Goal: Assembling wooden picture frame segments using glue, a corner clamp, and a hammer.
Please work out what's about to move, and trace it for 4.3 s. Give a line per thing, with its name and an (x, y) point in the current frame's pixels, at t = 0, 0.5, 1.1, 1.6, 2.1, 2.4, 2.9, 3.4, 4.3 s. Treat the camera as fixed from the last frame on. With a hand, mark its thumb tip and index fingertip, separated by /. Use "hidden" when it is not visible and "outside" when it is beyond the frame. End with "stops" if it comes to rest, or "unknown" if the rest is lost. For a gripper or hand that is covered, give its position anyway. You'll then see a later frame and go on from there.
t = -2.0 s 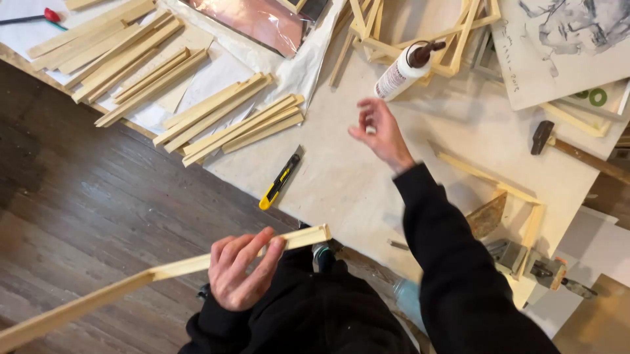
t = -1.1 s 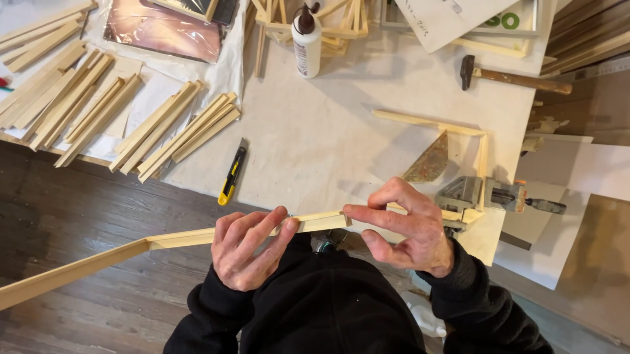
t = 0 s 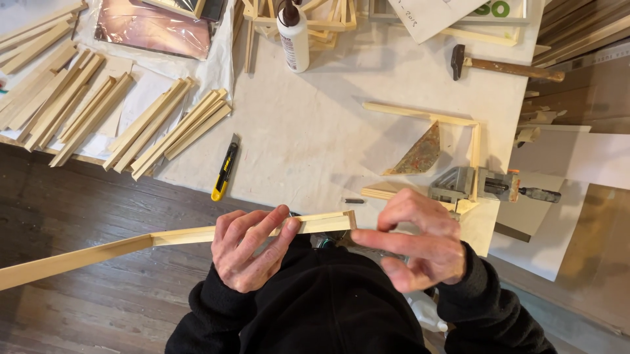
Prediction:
L-shaped wooden frame half: (152, 240) (152, 241) (151, 236) (148, 237) (149, 234) (145, 238) (233, 252) (243, 234) (225, 253)
left hand: (291, 223)/(296, 217) (289, 224)/(294, 219) (289, 223)/(296, 215) (289, 223)/(296, 216) (286, 223)/(293, 215) (283, 220)/(290, 213) (71, 288)/(36, 265) (200, 286)/(162, 248) (309, 247)/(329, 226)
right hand: (382, 253)/(360, 232) (383, 241)/(361, 215) (387, 249)/(358, 210) (393, 254)/(363, 210) (399, 265)/(364, 222) (414, 264)/(375, 227) (344, 187)/(352, 134) (341, 211)/(379, 137) (383, 255)/(375, 223)

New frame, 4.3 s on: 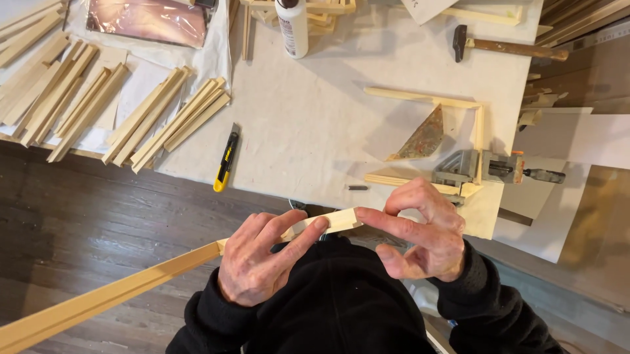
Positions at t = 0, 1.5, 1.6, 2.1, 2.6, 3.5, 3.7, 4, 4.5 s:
L-shaped wooden frame half: (217, 249) (214, 248) (214, 248) (213, 248) (216, 248) (286, 235) (381, 243) (390, 218) (351, 166)
left hand: (302, 239)/(320, 217) (299, 236)/(317, 213) (300, 235)/(317, 212) (295, 234)/(316, 209) (296, 234)/(315, 210) (347, 257)/(362, 241) (384, 270)/(403, 245) (391, 140)/(405, 102) (357, 100)/(363, 92)
right hand: (376, 243)/(367, 212) (388, 261)/(361, 217) (389, 264)/(362, 217) (401, 252)/(372, 207) (401, 251)/(369, 208) (331, 268)/(323, 252) (414, 272)/(417, 260) (503, 239)/(532, 217) (443, 191)/(443, 161)

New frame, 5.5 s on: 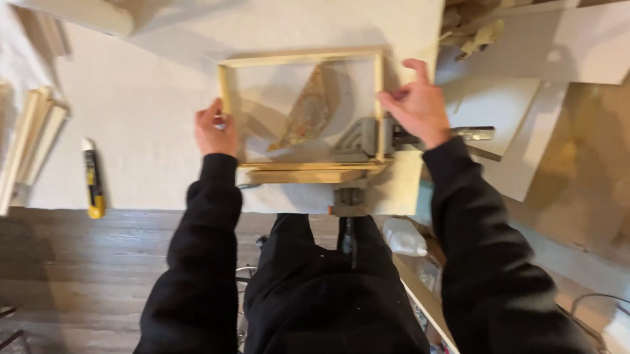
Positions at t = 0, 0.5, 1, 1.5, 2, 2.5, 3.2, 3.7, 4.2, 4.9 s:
L-shaped wooden frame half: (239, 165) (236, 169) (236, 169) (236, 169) (236, 169) (234, 166) (230, 167) (231, 166) (232, 163) (229, 158)
paint-stained triangular plate: (309, 112) (311, 114) (362, 131) (367, 135) (365, 138) (357, 141) (353, 145) (351, 145) (351, 144) (356, 132)
short wooden spacer strip: (305, 177) (305, 177) (305, 177) (305, 177) (305, 177) (313, 177) (312, 175) (313, 172) (316, 170) (325, 166)
left hand: (228, 117)/(218, 101) (295, 122)/(293, 98) (340, 140)/(347, 110) (342, 145)/(352, 116) (340, 146)/(350, 116) (289, 186)/(302, 158) (284, 183)/(303, 161) (284, 181)/(303, 160) (293, 179)/(301, 170) (289, 156)/(294, 145)
right hand: (383, 97)/(409, 65) (380, 99)/(399, 66) (383, 97)/(397, 68) (382, 98)/(395, 68) (381, 98)/(394, 68) (357, 158)/(346, 115) (357, 158)/(338, 117) (353, 157)/(332, 111) (349, 158)/(335, 113) (356, 178)/(347, 123)

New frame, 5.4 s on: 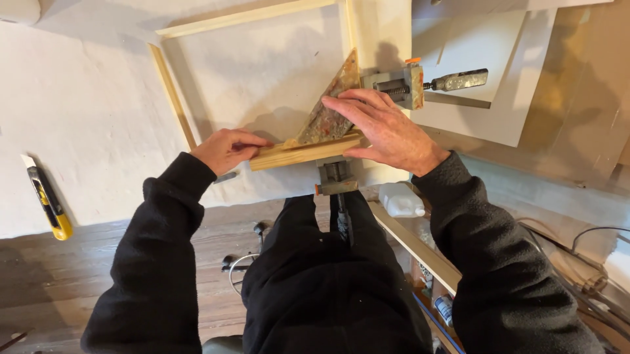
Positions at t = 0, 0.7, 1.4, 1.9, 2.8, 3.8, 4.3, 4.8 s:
L-shaped wooden frame half: (194, 150) (210, 158) stops
L-shaped wooden frame half: (346, 3) (346, 3) (346, 3) (346, 3) (346, 3) (346, 3) (351, 15) (358, 9)
paint-stained triangular plate: (333, 110) (348, 94) (344, 99) (348, 97) (350, 94) (349, 101) stops
short wooden spacer strip: (307, 152) (345, 139) (349, 144) (353, 141) (353, 138) (287, 157) (282, 163) (281, 160)
grey metal corner clamp with screw handles: (379, 87) (388, 89) (379, 95) (381, 94) (386, 90) (386, 100) stops
left hand: (256, 150)/(268, 142) (334, 156)/(345, 134) (338, 163)/(346, 136) (340, 160)/(347, 135) (338, 159)/(348, 133) (347, 161)/(354, 135) (349, 168)/(363, 135) (352, 165)/(364, 136)
right hand: (347, 160)/(327, 99) (351, 220)/(365, 203) (352, 230)/(347, 223) (356, 223)/(343, 235) (362, 226)/(343, 222) (398, 194)/(389, 180) (354, 18)/(346, 1) (420, 82)/(418, 35)

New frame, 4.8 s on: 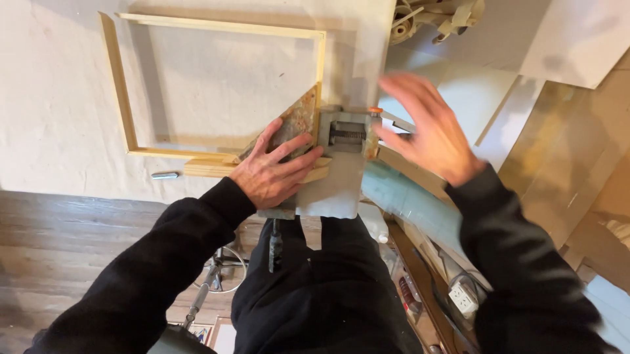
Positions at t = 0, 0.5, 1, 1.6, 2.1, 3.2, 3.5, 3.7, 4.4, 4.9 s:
paint-stained triangular plate: (300, 120) (301, 127) (299, 123) (298, 122) (295, 125) (294, 124) (294, 124) (292, 125) (292, 125) (291, 130)
short wooden spacer strip: (222, 169) (226, 174) (223, 172) (220, 173) (217, 176) (219, 175) (220, 176) (221, 174) (223, 172) (292, 173)
left hand: (296, 188)/(312, 163) (297, 190)/(314, 165) (297, 189)/(313, 166) (299, 186)/(310, 165) (297, 188)/(309, 167) (296, 188)/(306, 167) (300, 183)/(305, 166) (302, 185)/(307, 164) (302, 184)/(308, 160) (280, 182)/(293, 135)
right hand: (373, 126)/(379, 77) (324, 40)/(316, 26) (332, 51)/(327, 13) (417, 151)/(421, 134) (425, 152)/(421, 134) (408, 155)/(405, 131) (393, 142)/(404, 132) (394, 136)/(406, 134) (397, 143)/(410, 143) (380, 215)/(379, 212)

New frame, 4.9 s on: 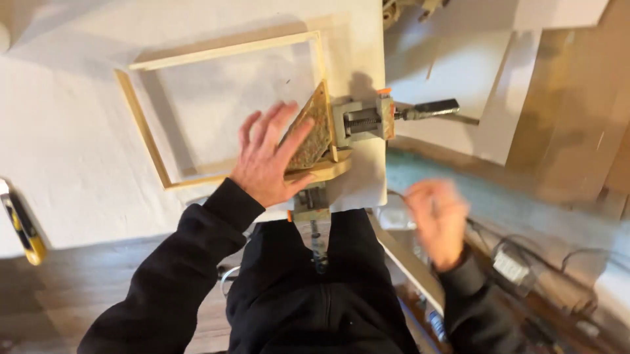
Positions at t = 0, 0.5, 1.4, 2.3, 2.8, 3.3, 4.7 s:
L-shaped wooden frame half: (167, 187) (167, 187) (167, 187) (170, 160) (171, 157) (165, 156) (156, 154)
paint-stained triangular plate: (311, 131) (328, 122) (313, 131) stops
short wooden spacer strip: (317, 171) (317, 171) (313, 175) (283, 180) stops
grey metal corner clamp with screw handles: (352, 122) (364, 108) (359, 115) stops
left hand: (311, 181)/(315, 133) (320, 177)/(316, 105) (306, 173)/(296, 106) (238, 177)/(249, 166) (240, 175)/(249, 165) (232, 176)/(242, 166) (224, 174)/(234, 163)
right hand: (412, 189)/(409, 188) (319, 237)/(329, 240) (293, 201)/(341, 172) (301, 197)/(330, 175) (299, 196)/(329, 176) (301, 195)/(336, 177) (317, 177)/(354, 164)

